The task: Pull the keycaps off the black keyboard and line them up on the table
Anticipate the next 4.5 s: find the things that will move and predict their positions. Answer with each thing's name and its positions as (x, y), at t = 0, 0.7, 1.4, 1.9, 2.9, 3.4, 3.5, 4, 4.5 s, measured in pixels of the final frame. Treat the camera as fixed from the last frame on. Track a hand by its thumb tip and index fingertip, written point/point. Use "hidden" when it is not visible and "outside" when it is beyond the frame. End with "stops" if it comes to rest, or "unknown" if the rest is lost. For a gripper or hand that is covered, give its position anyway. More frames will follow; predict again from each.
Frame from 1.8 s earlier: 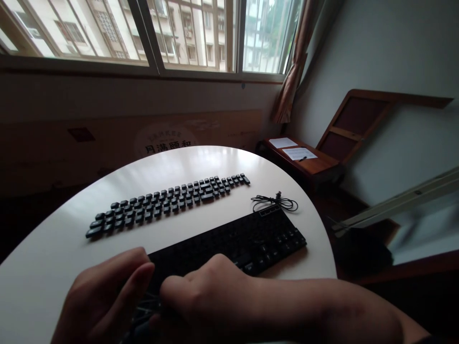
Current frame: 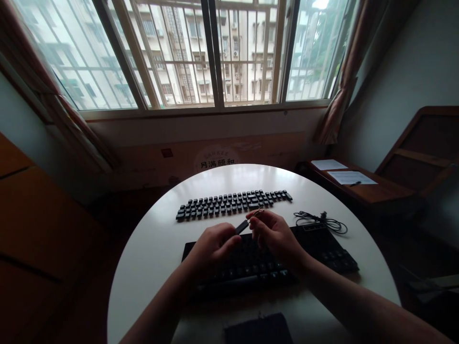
wire keycap puller with black handle: (242, 226) (237, 228) (248, 239) (191, 255) (191, 271) (195, 272) (195, 263) (219, 233) (217, 233)
left hand: (239, 233)/(236, 246) (239, 240)/(233, 255) (202, 212)/(205, 234) (163, 203)/(175, 221) (171, 205)/(180, 222) (174, 207)/(183, 223) (174, 206)/(183, 223) (209, 237)/(209, 236) (204, 242)/(202, 241)
right hand: (251, 218)/(247, 220) (247, 239)/(233, 230) (241, 241)/(238, 239) (183, 255)/(189, 261) (177, 286)/(184, 283) (177, 283)/(186, 280) (183, 269)/(191, 270) (218, 220)/(219, 229) (215, 220)/(218, 230)

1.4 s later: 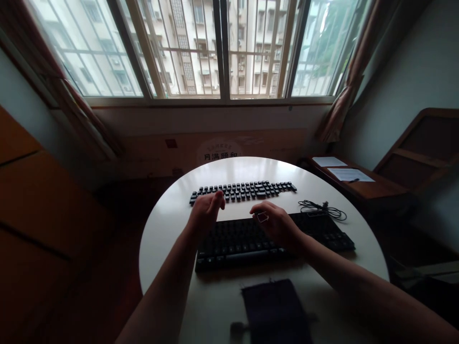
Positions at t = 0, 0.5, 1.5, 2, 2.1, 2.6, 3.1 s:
wire keycap puller with black handle: (260, 218) (212, 229) (210, 244) (213, 244) (214, 236) (233, 214) (231, 213)
left hand: (221, 192)/(222, 213) (183, 185)/(193, 202) (189, 188)/(197, 203) (192, 189)/(199, 205) (193, 189)/(199, 204) (225, 216)/(224, 216) (222, 219)/(218, 220)
right hand: (255, 219)/(251, 217) (206, 228)/(210, 234) (199, 255)/(203, 254) (200, 252)/(206, 251) (205, 240)/(210, 243) (233, 202)/(232, 211) (231, 201)/(231, 211)

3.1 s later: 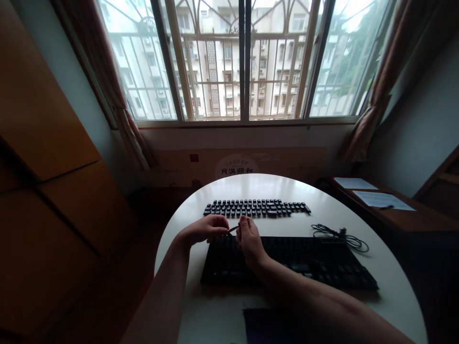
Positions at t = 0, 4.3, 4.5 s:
wire keycap puller with black handle: (241, 226) hidden (233, 234)
wide black keycap: (230, 230) (203, 218) (204, 217)
left hand: (232, 231)/(228, 232) (206, 222)/(207, 217) (206, 220)/(205, 215)

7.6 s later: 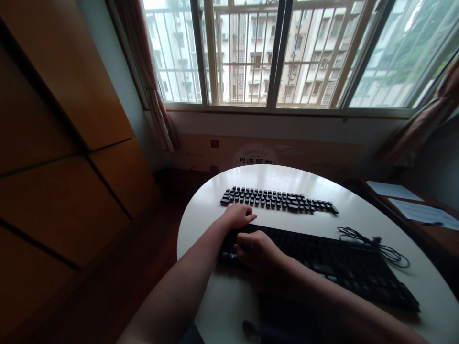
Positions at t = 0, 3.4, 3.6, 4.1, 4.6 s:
wire keycap puller with black handle: (242, 245) (263, 219) stops
left hand: (256, 217)/(249, 221) (236, 210)/(238, 208) (235, 211)/(237, 209) (234, 212)/(237, 210) (232, 207)/(235, 204)
right hand: (237, 247)/(246, 254) (259, 210)/(259, 219) stops

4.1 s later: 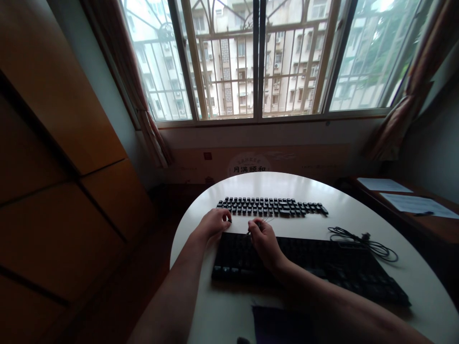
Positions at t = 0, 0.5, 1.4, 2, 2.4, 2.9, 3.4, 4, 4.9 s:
wire keycap puller with black handle: (254, 228) (254, 228) (253, 229) (253, 230) (253, 230) (252, 234) (247, 241) (242, 249) (244, 245)
left hand: (228, 224)/(231, 222) (226, 220)/(228, 216) (225, 217)/(228, 213) (225, 217)/(229, 212) (225, 218)/(229, 212) (222, 200)/(223, 201) (252, 228)/(250, 229) stops
right hand: (249, 221)/(250, 230) (248, 222)/(250, 230) (249, 222)/(250, 231) (249, 222)/(250, 232) (248, 222)/(250, 231) (248, 223)/(251, 235) (240, 238)/(244, 250) (234, 252)/(244, 263) (237, 243)/(242, 253)

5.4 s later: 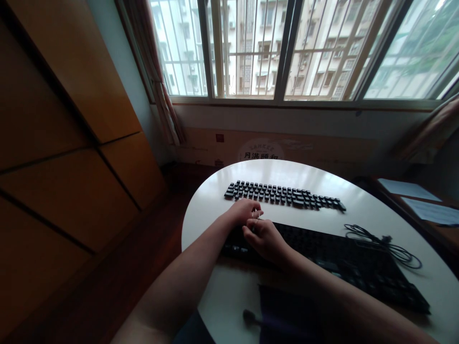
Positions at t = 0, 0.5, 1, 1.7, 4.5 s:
wire keycap puller with black handle: (252, 229) (252, 233) (263, 218) (277, 204) (331, 240)
small black keycap: hidden hidden (252, 228) (265, 207) (241, 198)
left hand: (262, 214)/(260, 215) (262, 213)/(260, 215) (260, 205)/(259, 207) (269, 214)/(270, 208) (234, 196)/(238, 194)
right hand: (244, 231)/(253, 240) (247, 230)/(256, 241) (260, 212)/(259, 222) (270, 201)/(273, 209) (323, 231)/(326, 254)

